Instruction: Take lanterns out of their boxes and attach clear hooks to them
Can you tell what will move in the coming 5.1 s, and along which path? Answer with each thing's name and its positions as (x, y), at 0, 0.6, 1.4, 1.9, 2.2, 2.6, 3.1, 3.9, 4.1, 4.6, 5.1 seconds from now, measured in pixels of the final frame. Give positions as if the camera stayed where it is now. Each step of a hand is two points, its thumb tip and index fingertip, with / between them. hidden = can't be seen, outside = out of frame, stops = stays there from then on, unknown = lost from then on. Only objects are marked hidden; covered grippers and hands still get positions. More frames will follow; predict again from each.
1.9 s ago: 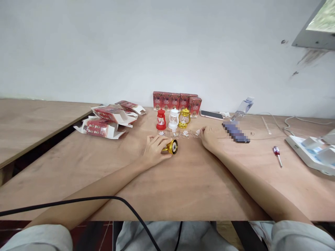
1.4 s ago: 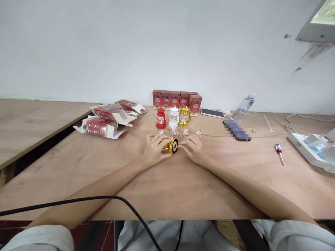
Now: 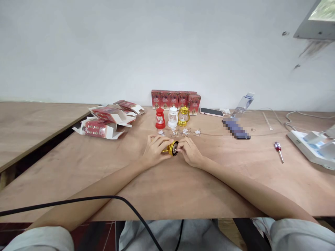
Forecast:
gold lantern: (169, 147) (168, 146) (168, 146) (169, 146) (169, 146) (168, 145) (168, 144) (168, 146) (166, 141) (196, 107) (196, 117)
left hand: (172, 151)/(172, 142) (171, 151)/(171, 141) (172, 151)/(172, 141) (172, 150)/(172, 142) (172, 150)/(172, 141) (171, 150)/(171, 140) (171, 150)/(171, 140) (172, 150)/(172, 141) (169, 145)/(172, 137) (202, 114)/(205, 115) (198, 122)/(198, 124)
right hand: (178, 149)/(177, 150) (197, 130)/(198, 132) (176, 149)/(174, 149) (176, 149)/(177, 151) (176, 148)/(177, 150) (193, 131)/(194, 133) (186, 140)/(185, 140) (178, 149)/(179, 151) (190, 137)/(192, 140) (197, 133)/(198, 134) (194, 134)/(196, 136)

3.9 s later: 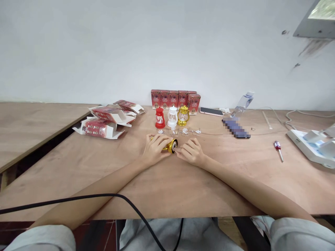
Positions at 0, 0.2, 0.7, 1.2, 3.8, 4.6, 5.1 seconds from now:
gold lantern: (168, 145) (166, 140) (196, 107) (196, 116) stops
red lantern box: (194, 104) (194, 104) (194, 104) (194, 104) (234, 94) (170, 144) (162, 141)
left hand: (172, 149)/(172, 140) (169, 145)/(171, 136) (202, 113)/(205, 114) (198, 121)/(198, 123) (157, 144)/(156, 140) (160, 142)/(159, 136) (150, 133)/(155, 137)
right hand: (177, 148)/(179, 150) (190, 136)/(192, 139) (197, 132)/(197, 134) (194, 134)/(196, 135) (239, 101)/(238, 101) (186, 139)/(181, 141) (189, 139)/(184, 139)

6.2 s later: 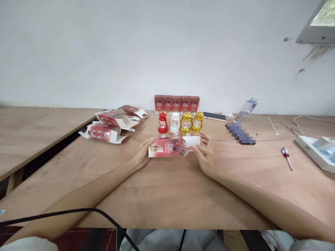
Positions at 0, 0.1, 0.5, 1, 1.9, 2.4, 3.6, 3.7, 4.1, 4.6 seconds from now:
red lantern box: (169, 147) (169, 148) (170, 149) (169, 146) (163, 141) (168, 159) (162, 155) (163, 156) (161, 152) (160, 150)
red lantern: hidden hidden hidden (187, 144) (217, 144) stops
left hand: (155, 138)/(159, 139) (156, 140)/(159, 139) (157, 143)/(159, 138) (156, 141)/(158, 138) (149, 133)/(158, 137) (150, 139)/(162, 142) (168, 166)/(166, 154) (169, 165)/(168, 154) (167, 159)/(166, 148) (163, 154)/(166, 149)
right hand: (193, 147)/(188, 152) (190, 148)/(189, 156) (186, 151)/(185, 152) (192, 142)/(192, 143) (225, 128)/(225, 130) (213, 132)/(214, 129) (174, 168)/(182, 159) (174, 171)/(183, 162) (181, 163)/(183, 163) (184, 162)/(178, 160)

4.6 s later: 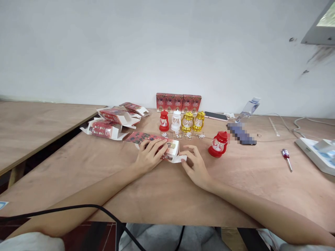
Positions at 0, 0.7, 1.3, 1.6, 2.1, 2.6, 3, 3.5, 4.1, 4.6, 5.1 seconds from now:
red lantern box: (161, 147) (166, 149) (167, 163) (178, 179) (168, 153) (87, 148) (91, 144) stops
red lantern: (219, 144) (219, 144) (219, 144) (219, 144) (219, 144) (219, 144) (219, 144) (194, 146) (175, 144) (176, 144) (175, 148)
left hand: (164, 151)/(167, 147) (168, 157)/(167, 148) (164, 170)/(166, 169) (167, 186)/(173, 188) (156, 157)/(154, 152) (87, 141)/(57, 146) (122, 150)/(115, 136) (186, 173)/(183, 145) (176, 151)/(168, 144) (177, 151)/(169, 142) unknown
right hand: (184, 160)/(179, 158) (182, 164)/(178, 150) (179, 169)/(179, 152) (179, 170)/(174, 159) (178, 167)/(179, 162) (183, 163)/(184, 161) (216, 129)/(220, 117) (199, 134)/(198, 136) (182, 157)/(179, 151) (190, 147)/(193, 154) (188, 147)/(191, 153)

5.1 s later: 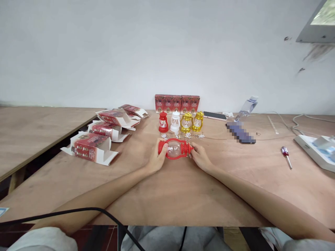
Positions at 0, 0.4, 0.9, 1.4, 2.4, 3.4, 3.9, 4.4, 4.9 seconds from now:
red lantern: (175, 149) (178, 154) (173, 146) (172, 147) (166, 150) (167, 152) (167, 150) (167, 151) (169, 150)
right hand: (188, 148)/(191, 154) (186, 149)/(193, 160) (191, 140)/(193, 149) (217, 128)/(218, 125) (201, 141)/(200, 139) (184, 152)/(185, 154) (212, 131)/(212, 134) (206, 134)/(205, 135) (181, 152)/(180, 151)

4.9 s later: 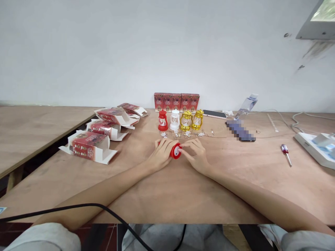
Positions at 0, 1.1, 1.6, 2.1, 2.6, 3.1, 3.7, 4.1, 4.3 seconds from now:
small white battery cover: (177, 151) hidden hidden hidden (204, 129) (208, 132) stops
left hand: (173, 152)/(178, 143) (173, 148)/(175, 144) (173, 147)/(174, 143) (171, 147)/(173, 143) (166, 149)/(173, 142) (167, 150)/(174, 143) (168, 152)/(177, 146) stops
right hand: (181, 150)/(180, 149) (176, 150)/(177, 152) (177, 147)/(178, 151) (177, 147)/(178, 152) (207, 128)/(205, 131) (211, 131)/(209, 133) (213, 129)/(211, 130) (206, 108)/(205, 110) (201, 108)/(202, 106)

